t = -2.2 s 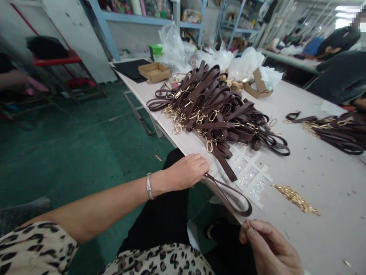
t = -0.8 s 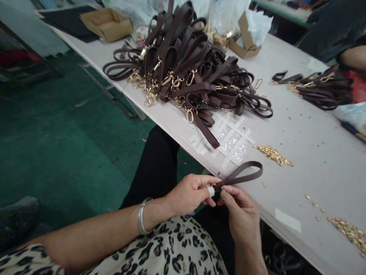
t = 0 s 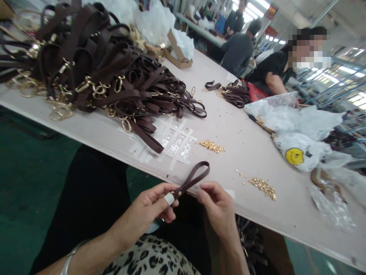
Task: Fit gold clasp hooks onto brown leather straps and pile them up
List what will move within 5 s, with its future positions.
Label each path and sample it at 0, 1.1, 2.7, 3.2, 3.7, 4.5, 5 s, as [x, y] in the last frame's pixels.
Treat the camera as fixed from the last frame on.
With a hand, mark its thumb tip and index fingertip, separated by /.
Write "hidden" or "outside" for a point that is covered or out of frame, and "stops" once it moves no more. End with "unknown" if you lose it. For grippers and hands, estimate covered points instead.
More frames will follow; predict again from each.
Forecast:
brown leather loop strap with gold clasp: [146, 137] [146, 137] [146, 137] [148, 139] [161, 137] [161, 147] [184, 151]
left hand: [177, 197]/[180, 191] [179, 202]/[178, 194] [178, 211]/[187, 204] [132, 129]/[148, 126] [140, 133]/[150, 131] [161, 158]/[164, 147] [168, 178]/[175, 169]
right hand: [204, 187]/[204, 186] [231, 173]/[232, 170] unknown

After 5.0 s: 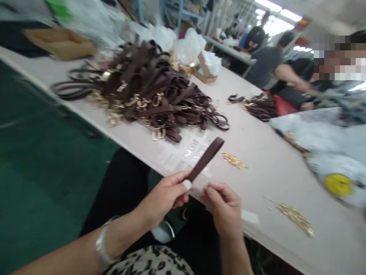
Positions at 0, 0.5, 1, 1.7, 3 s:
brown leather loop strap with gold clasp: [204, 161] [209, 170] [206, 179] [204, 178] [214, 194]
right hand: [203, 188]/[204, 186] [207, 198]/[207, 197] [197, 199]/[197, 197] [195, 203]/[194, 200] [264, 194]/[261, 190]

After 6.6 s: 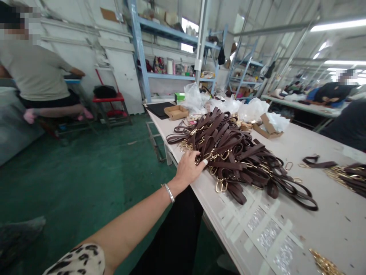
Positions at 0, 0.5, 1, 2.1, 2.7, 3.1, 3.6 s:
brown leather loop strap with gold clasp: hidden [220, 149] [270, 194] outside outside outside outside
left hand: [202, 161]/[200, 153] [214, 153]/[217, 155] [256, 221]/[255, 216] outside outside outside outside

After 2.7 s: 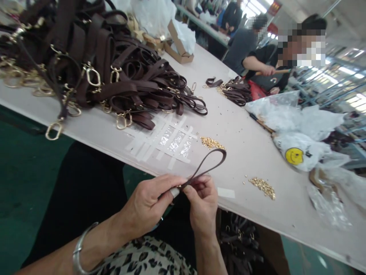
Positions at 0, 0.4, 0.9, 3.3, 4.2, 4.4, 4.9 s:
brown leather loop strap with gold clasp: [201, 170] [208, 189] [192, 169] hidden hidden hidden hidden
brown leather loop strap with gold clasp: [51, 82] [51, 82] [51, 82] [62, 82] [146, 140] [159, 150] [171, 155]
left hand: [173, 192]/[187, 185] [192, 202]/[190, 196] [187, 198]/[185, 191] [61, 114]/[56, 113] [144, 170]/[149, 164] [163, 176]/[166, 170] [173, 182]/[178, 175]
right hand: [187, 188]/[196, 183] [219, 189]/[219, 182] [246, 185]/[244, 182] unknown

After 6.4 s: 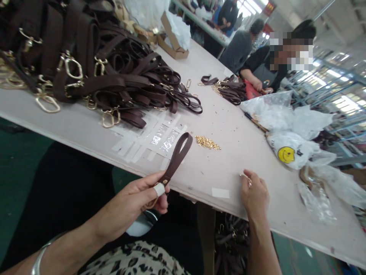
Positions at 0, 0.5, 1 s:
brown leather loop strap with gold clasp: [176, 160] [178, 160] [182, 165]
left hand: [164, 187]/[172, 175] [171, 196]/[179, 178] [159, 192]/[165, 187]
right hand: [241, 175]/[242, 171] [238, 178]/[239, 175] [170, 192]/[170, 191]

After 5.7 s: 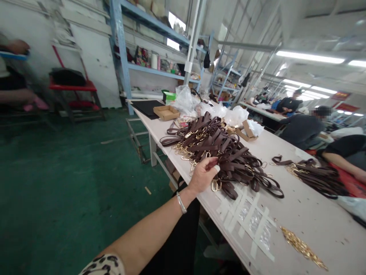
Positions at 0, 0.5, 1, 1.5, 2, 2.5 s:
brown leather loop strap with gold clasp: [216, 161] [248, 214] [259, 219] [261, 223] [276, 227] [308, 248]
left hand: [220, 167]/[220, 160] [243, 238]/[241, 228] [267, 250]/[259, 242] [260, 248]/[258, 241] [274, 257]/[275, 248] outside/[307, 273]

